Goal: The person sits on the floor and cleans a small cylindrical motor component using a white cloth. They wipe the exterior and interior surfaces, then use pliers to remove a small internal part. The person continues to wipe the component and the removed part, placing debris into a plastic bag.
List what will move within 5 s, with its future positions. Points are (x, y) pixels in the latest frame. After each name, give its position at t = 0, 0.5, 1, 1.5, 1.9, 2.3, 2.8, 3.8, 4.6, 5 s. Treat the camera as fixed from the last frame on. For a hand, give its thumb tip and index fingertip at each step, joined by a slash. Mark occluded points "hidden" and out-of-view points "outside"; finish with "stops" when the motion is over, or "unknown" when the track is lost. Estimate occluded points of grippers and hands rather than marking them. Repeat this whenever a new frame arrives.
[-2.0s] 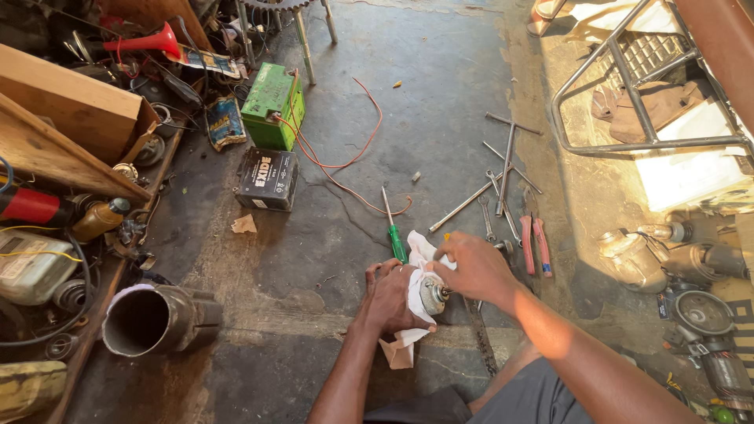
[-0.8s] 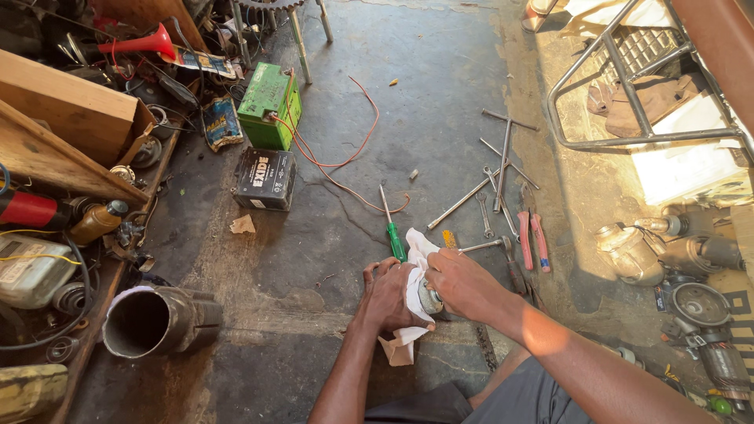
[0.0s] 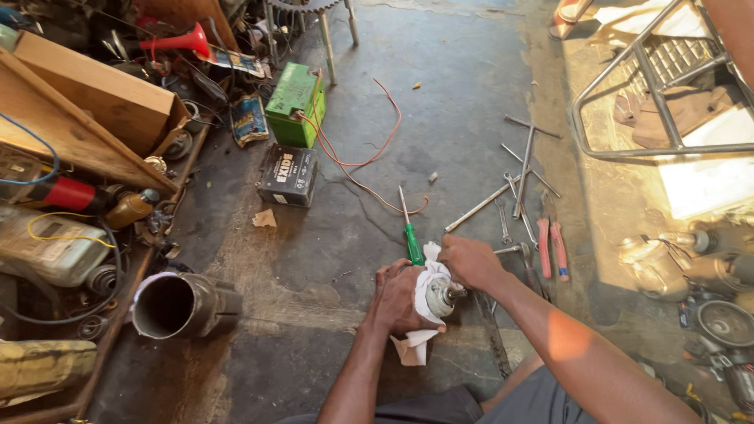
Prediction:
white cloth: (426, 284) (434, 276) (439, 274) (442, 283) (436, 293) (433, 298) (432, 299) (435, 296) stops
right hand: (443, 264)/(444, 264) (458, 263)/(458, 260) (451, 267)/(431, 232) (451, 278)/(471, 282) (452, 294)/(466, 290) (450, 299)/(463, 293) (456, 301)/(465, 295) (460, 289)/(463, 284) (449, 290)/(454, 283) (451, 287)/(459, 284)

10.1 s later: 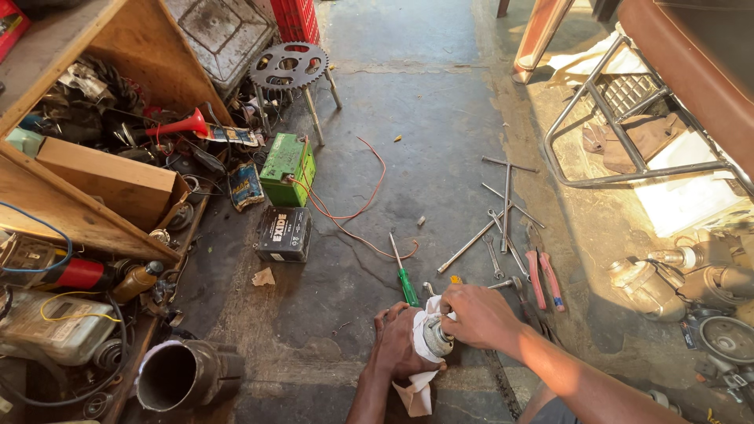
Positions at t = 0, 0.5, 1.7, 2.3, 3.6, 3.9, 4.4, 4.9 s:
cylindrical metal motor body: (432, 337) (434, 336) (432, 336) (419, 339) (415, 329) stops
white cloth: (423, 330) (422, 330) (422, 324) (428, 309) (416, 302) (421, 301) (430, 301) (430, 298)
round metal motor end cap: (439, 338) (439, 335) (437, 335) (423, 338) (462, 294) (473, 301) (457, 350) (470, 341)
left hand: (442, 372)/(426, 315) (438, 368)/(427, 314) (436, 369)/(421, 312) (430, 371)/(411, 315) (429, 362)/(401, 308) (432, 364)/(406, 312) (431, 364)/(405, 309) (428, 364)/(402, 308)
right hand: (444, 320)/(451, 312) (449, 317)/(457, 306) (449, 313)/(456, 300) (468, 322)/(464, 304) (453, 313)/(474, 274) (486, 291)/(468, 294) (457, 327)/(456, 350) (466, 303)/(476, 284)

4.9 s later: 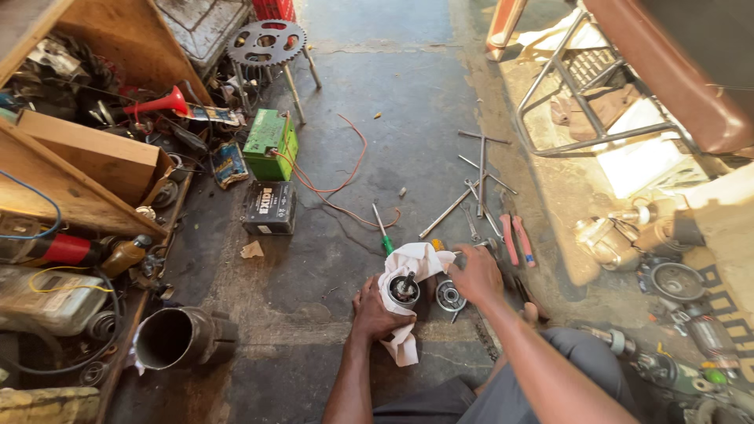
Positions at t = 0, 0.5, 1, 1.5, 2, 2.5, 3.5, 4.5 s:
right hand: (447, 265)/(457, 247) (425, 255)/(434, 254) (436, 258)/(442, 226) (404, 299)/(409, 256) (437, 264)/(448, 220) (432, 267)/(435, 255) (408, 308)/(400, 269) (454, 263)/(434, 236)

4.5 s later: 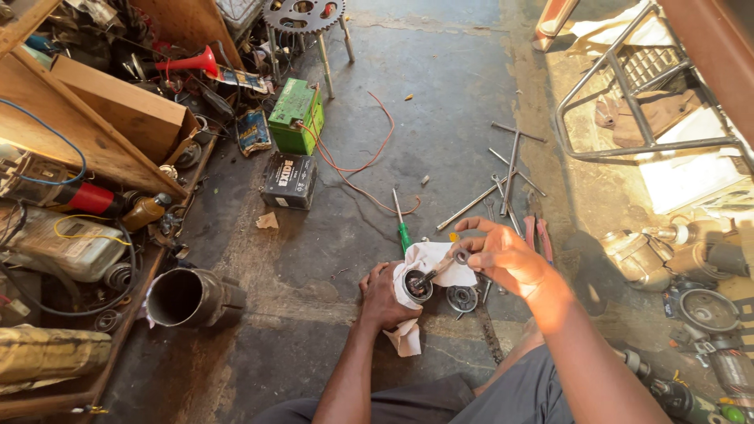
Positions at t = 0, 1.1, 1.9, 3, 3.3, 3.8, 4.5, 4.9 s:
cylindrical metal motor body: (417, 285) (430, 288) (418, 294) (400, 277) (398, 280) (394, 303) (412, 287) (435, 275)
white cloth: (436, 261) (445, 264) (432, 267) (433, 261) (428, 255) (394, 266) (384, 269) (400, 262)
small metal washer: (462, 256) hidden (320, 316) stops
left hand: (420, 313)/(405, 264) (424, 303)/(413, 269) (420, 320)/(406, 269) (418, 301)/(397, 258) (427, 303)/(404, 263) (429, 329)/(384, 275) (412, 305)/(389, 275) (422, 296)/(401, 266)
right hand: (477, 261)/(458, 230) (324, 311)/(307, 299) (446, 252)/(442, 247) (462, 249)/(463, 229) (430, 295)/(424, 270) (409, 334)/(394, 283) (416, 317)/(405, 276) (435, 297)/(425, 263)

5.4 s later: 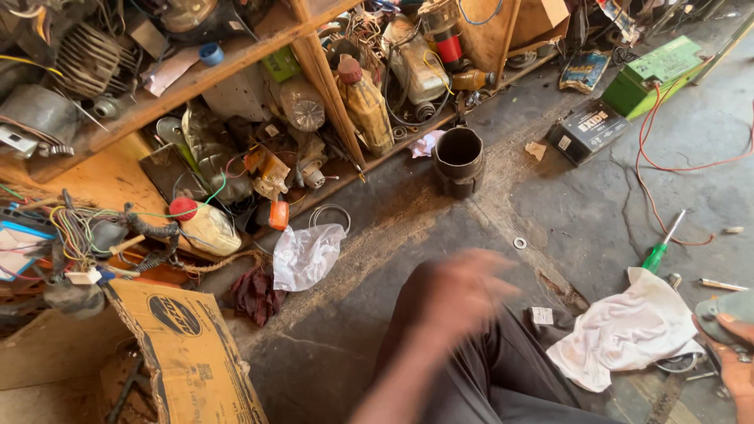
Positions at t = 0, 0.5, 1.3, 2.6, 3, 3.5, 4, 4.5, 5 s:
cylindrical metal motor body: (727, 317) (712, 312) (663, 301) (552, 219) (561, 218) (570, 217) (578, 218) (585, 213) (621, 216)
translucent white plastic bag: (306, 256) (335, 242) (569, 233) (540, 235) (544, 243) stops
left hand: (490, 300)/(503, 276) (360, 254)/(353, 249) (558, 280)/(579, 269) (531, 222)/(544, 204) (542, 226)/(561, 190) (550, 219)/(559, 202) (554, 217)/(562, 206) (562, 209)/(571, 199) (538, 211)/(549, 188)
right hand: (712, 314)/(711, 312) (692, 320)/(717, 296) (644, 310)/(683, 292) (566, 237)/(545, 203) (557, 237)/(565, 191) (558, 248)/(575, 194) (562, 242)/(591, 200) (568, 237)/(598, 192) (603, 231)/(636, 207)

